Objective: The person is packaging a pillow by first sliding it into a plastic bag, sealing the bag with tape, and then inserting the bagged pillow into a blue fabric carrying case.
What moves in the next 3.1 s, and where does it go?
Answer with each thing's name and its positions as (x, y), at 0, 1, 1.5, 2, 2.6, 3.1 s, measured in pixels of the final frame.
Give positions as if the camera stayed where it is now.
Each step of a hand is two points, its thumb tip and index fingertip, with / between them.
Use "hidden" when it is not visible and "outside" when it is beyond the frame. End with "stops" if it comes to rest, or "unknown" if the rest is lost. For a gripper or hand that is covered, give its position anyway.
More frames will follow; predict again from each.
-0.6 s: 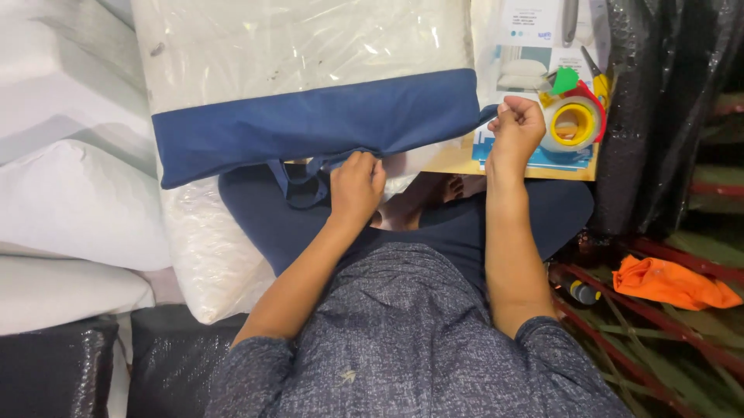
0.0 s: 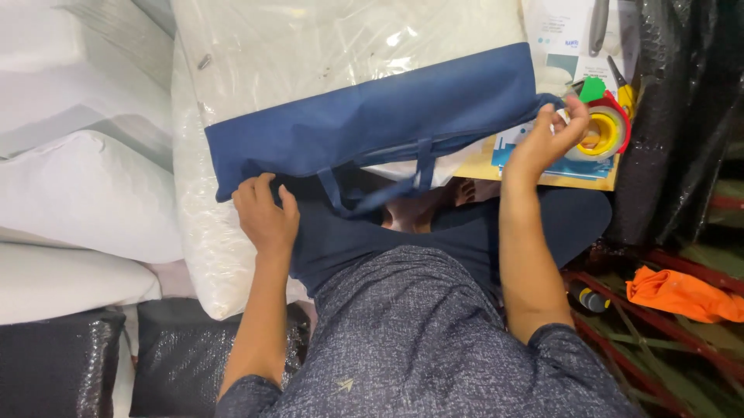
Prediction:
blue and clear carrying case with pillow: (360, 81) (339, 65) (350, 68) stops
red and yellow tape dispenser: (600, 124) (600, 124) (600, 124) (600, 124) (611, 118) (632, 114)
white and blue printed leaflet: (551, 142) (551, 142) (551, 142) (551, 142) (567, 131) (588, 177)
left hand: (281, 185)/(273, 181) (309, 96)/(312, 94) (435, 183)/(459, 174) (502, 160)/(529, 141) (544, 162)/(540, 162) (521, 199)/(527, 197)
right hand: (546, 107)/(564, 102) (468, 123)/(475, 112) (579, 157)/(605, 150) (592, 162)/(613, 154) (596, 142)/(607, 138) (622, 145)/(637, 139)

